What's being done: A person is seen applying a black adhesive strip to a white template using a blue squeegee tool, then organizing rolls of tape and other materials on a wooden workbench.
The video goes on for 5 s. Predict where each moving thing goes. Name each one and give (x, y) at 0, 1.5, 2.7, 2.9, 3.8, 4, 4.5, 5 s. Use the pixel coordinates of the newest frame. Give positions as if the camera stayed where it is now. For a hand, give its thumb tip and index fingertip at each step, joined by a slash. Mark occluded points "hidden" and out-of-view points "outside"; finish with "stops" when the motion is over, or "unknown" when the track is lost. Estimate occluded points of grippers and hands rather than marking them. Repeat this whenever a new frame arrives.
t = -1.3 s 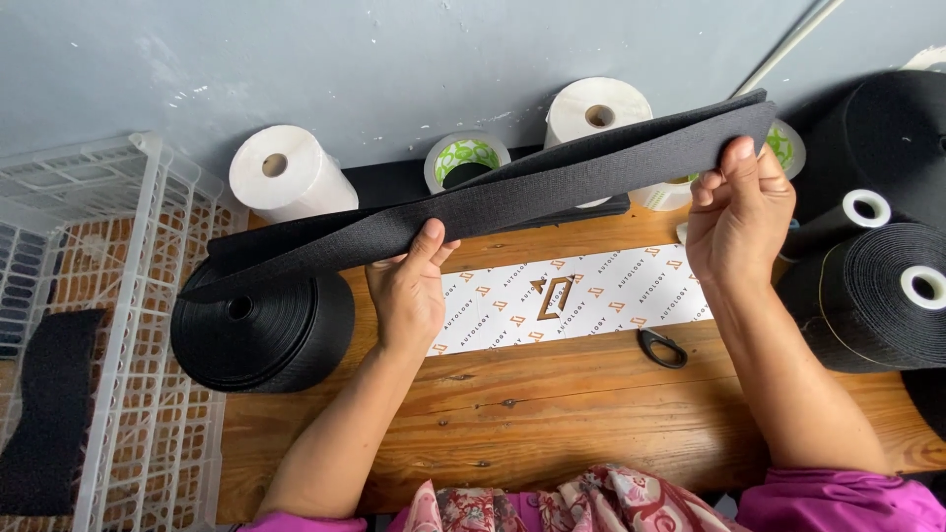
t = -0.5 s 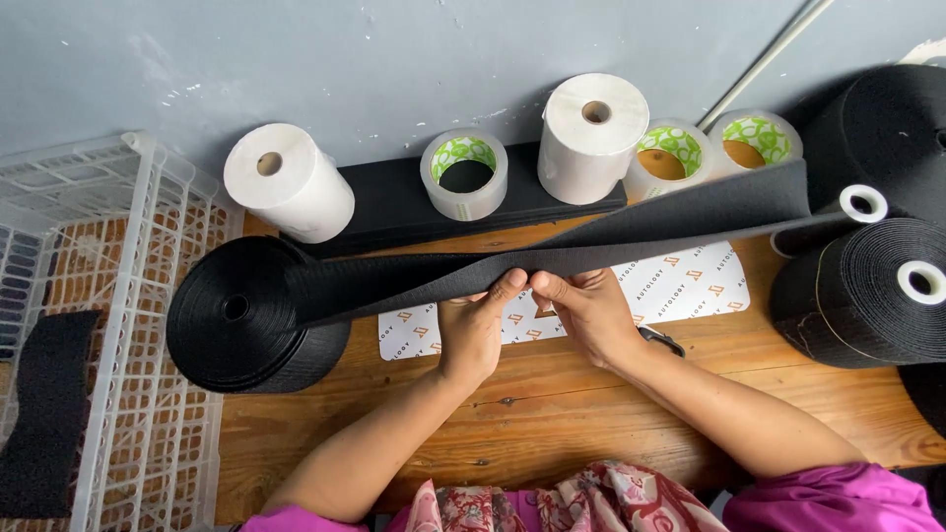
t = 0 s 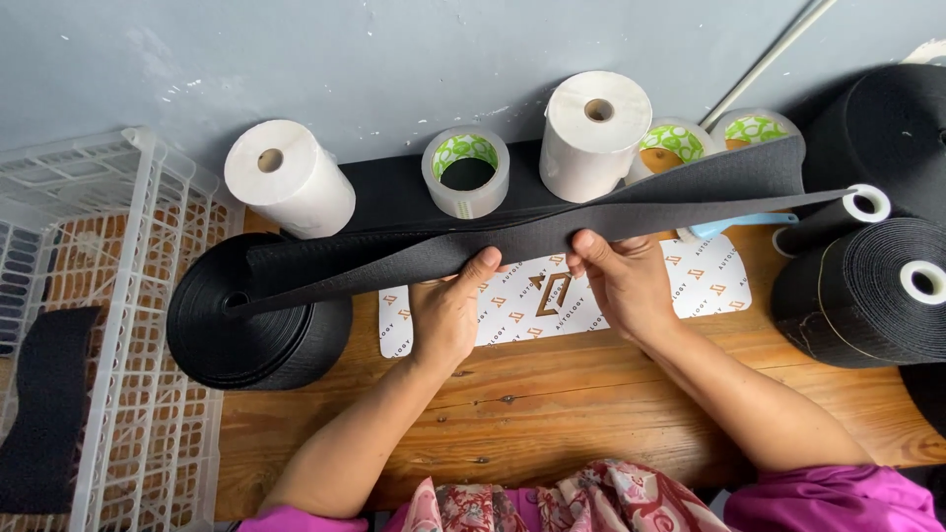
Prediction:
wide black hook-and-loop strip: (532, 236) (482, 198) (523, 228) (518, 218) (479, 200) (479, 199) (493, 191) (548, 252)
left hand: (494, 249)/(490, 239) (436, 223)/(420, 211) (486, 245)/(487, 244) (470, 239)/(472, 237) (441, 223)/(425, 212) (444, 223)/(427, 208) (440, 220)/(426, 212) (528, 254)/(526, 244)
right hand: (578, 235)/(576, 238) (756, 150)/(718, 160) (581, 226)/(581, 228) (609, 205)/(608, 210) (720, 135)/(727, 151) (725, 130)/(726, 139) (770, 165)/(678, 146) (535, 271)/(534, 264)

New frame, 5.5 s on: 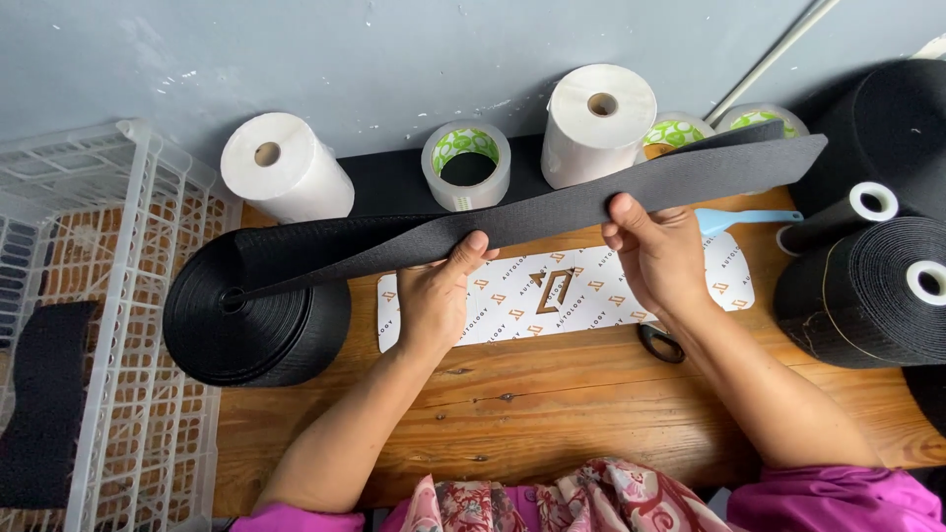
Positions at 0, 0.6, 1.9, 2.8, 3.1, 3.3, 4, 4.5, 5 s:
wide black hook-and-loop strip: (525, 220) (494, 202) (590, 222) (645, 168) (648, 165) (650, 167) (580, 229) (603, 205) (603, 200)
left hand: (478, 241)/(479, 235) (449, 221)/(436, 206) (562, 231)/(558, 227) (424, 179)/(424, 188) (385, 167)/(380, 171) (387, 184)/(384, 176) (547, 238)/(547, 250) (494, 219)/(489, 214) (405, 234)/(392, 230)
right hand: (616, 201)/(617, 204) (702, 132)/(700, 167) (566, 234)/(566, 238) (642, 180)/(645, 187) (646, 177)/(650, 184) (644, 178)/(649, 183) (554, 244)/(559, 254) (586, 212)/(591, 222) (583, 211)/(592, 216)

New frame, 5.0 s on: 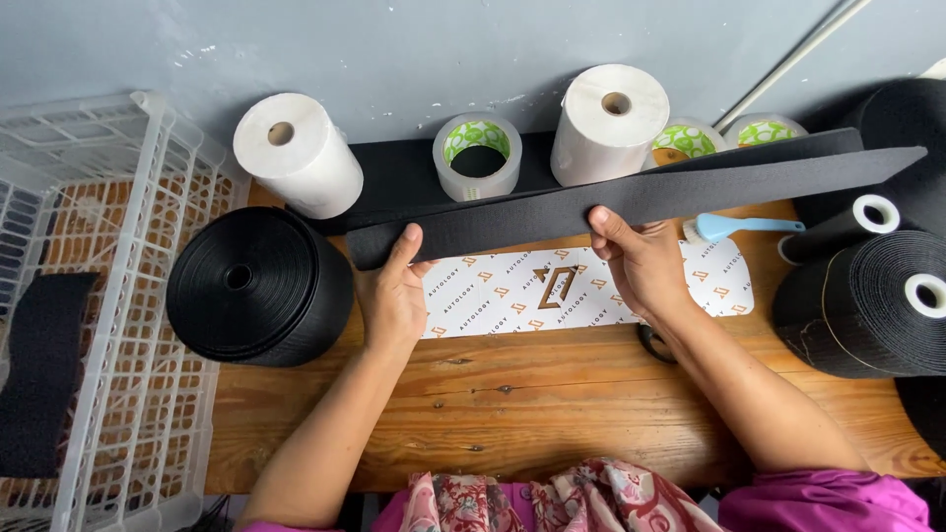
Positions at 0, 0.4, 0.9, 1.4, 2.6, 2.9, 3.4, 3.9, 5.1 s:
wide black hook-and-loop strip: (613, 199) (613, 189) (546, 250) (546, 249) (490, 223) (500, 222) (504, 232) (512, 235) (549, 256)
left hand: (415, 222)/(403, 218) (370, 224)/(371, 226) (545, 261)/(547, 267) (516, 255)/(510, 252) (465, 238)/(458, 233) (476, 243)/(469, 233) (480, 261)/(478, 260) (484, 286)/(497, 236) (452, 275)/(466, 257)
right hand: (593, 210)/(601, 215) (615, 197)/(621, 204) (540, 256)/(544, 266) (550, 256)/(553, 262) (765, 163)/(746, 175) (797, 170)/(692, 152) (732, 224)/(704, 214) (729, 207)/(708, 203) (744, 211)/(746, 180)

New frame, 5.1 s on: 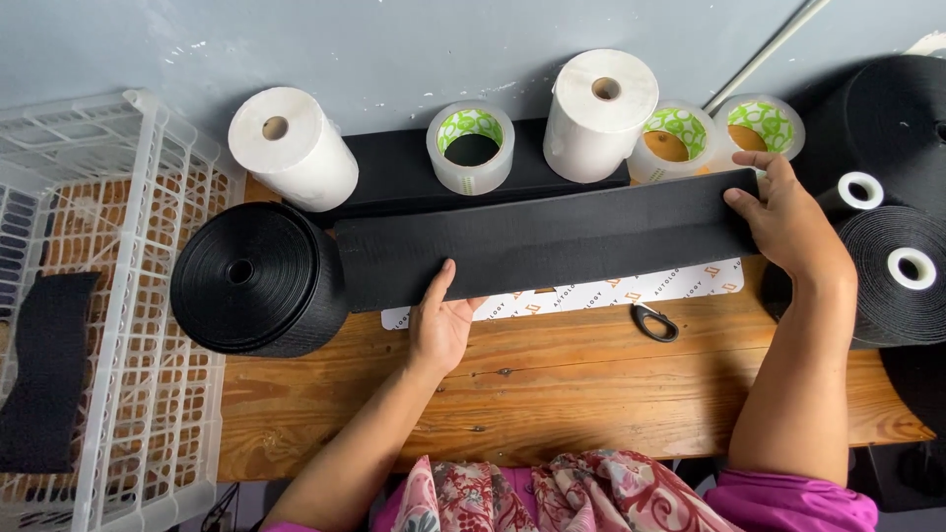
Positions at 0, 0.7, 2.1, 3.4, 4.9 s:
wide black hook-and-loop strip: (544, 242) (540, 241) (516, 254) (302, 198) (350, 150)
white label roll: (599, 115) (599, 115) (599, 115) (599, 115) (660, 77)
left hand: (450, 264)/(463, 246) (466, 271)/(462, 254) (497, 280)/(514, 291) (355, 194)/(332, 179) (398, 164)/(386, 149)
right hand: (732, 193)/(734, 162) (719, 185)/(728, 167) (696, 212)/(703, 169) (642, 178)/(665, 150) (635, 106)/(700, 60)

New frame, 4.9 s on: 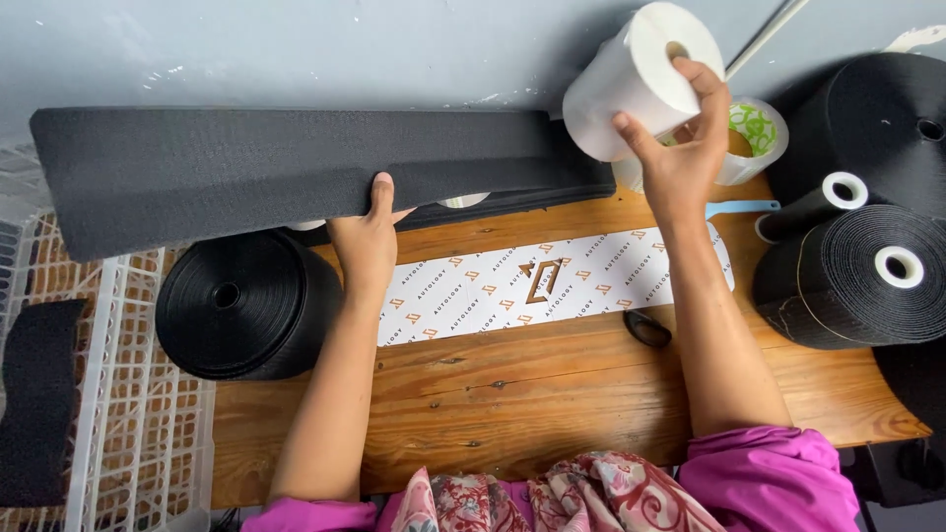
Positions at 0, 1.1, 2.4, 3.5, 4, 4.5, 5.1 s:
wide black hook-and-loop strip: (333, 167) (411, 148) (411, 118) (432, 116) (422, 111) (423, 120) (398, 134)
white label roll: (640, 84) (646, 85) (588, 123) stops
clear tape roll with green core: (461, 198) (461, 198) (461, 198) (461, 198) (453, 181) (438, 174) (421, 196)
left hand: (382, 179)/(370, 164) (450, 166)/(438, 150) (477, 164)/(457, 157) (478, 176)/(440, 150) (464, 191)/(420, 124) (471, 182)/(410, 131) (450, 241)/(398, 176)
right hand: (616, 114)/(679, 67) (619, 119)/(684, 61) (550, 159)/(593, 105) (553, 162)/(599, 94) (494, 200)/(489, 155) (500, 184)/(490, 148) (494, 192)/(483, 174)

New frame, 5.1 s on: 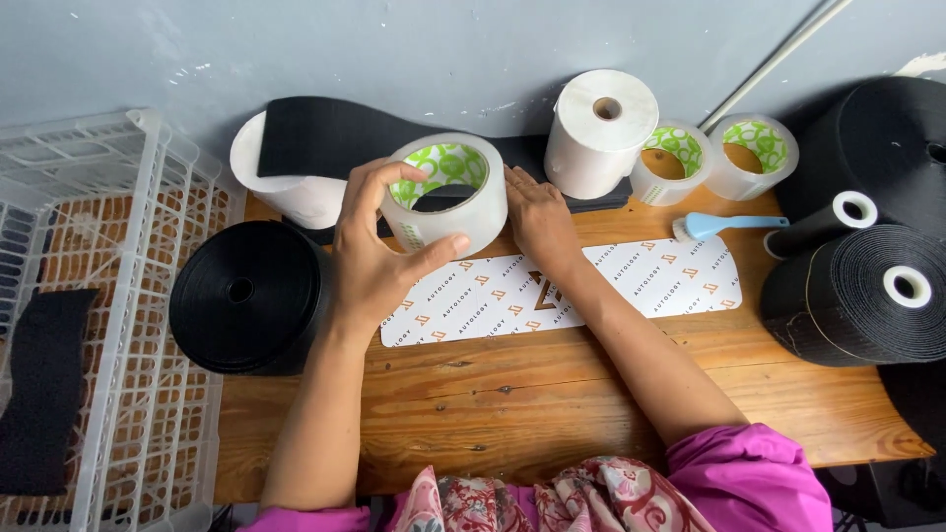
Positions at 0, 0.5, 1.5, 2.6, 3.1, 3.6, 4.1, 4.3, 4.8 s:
wide black hook-and-loop strip: (414, 136) (402, 156) (421, 178) (430, 174) stops
clear tape roll with green core: (443, 195) (469, 151) (475, 162) stops
white label roll: (290, 183) (290, 183) (291, 179) (180, 121) (296, 137) (307, 156) stops
left hand: (467, 241)/(419, 175) (500, 179)/(450, 138) (316, 200)/(224, 97) (233, 149)/(48, 24) (339, 167)/(242, 58) (341, 182)/(274, 121) (342, 180)/(276, 101) (342, 179)/(279, 100) (342, 181)/(291, 110)
right hand: (506, 197)/(496, 178) (504, 202)/(512, 190) (457, 232)/(452, 196) (398, 246)/(393, 189) (397, 248)/(391, 189) (399, 249)/(392, 190) (397, 249)/(391, 189) (399, 251)/(391, 189) (440, 309)/(422, 256)

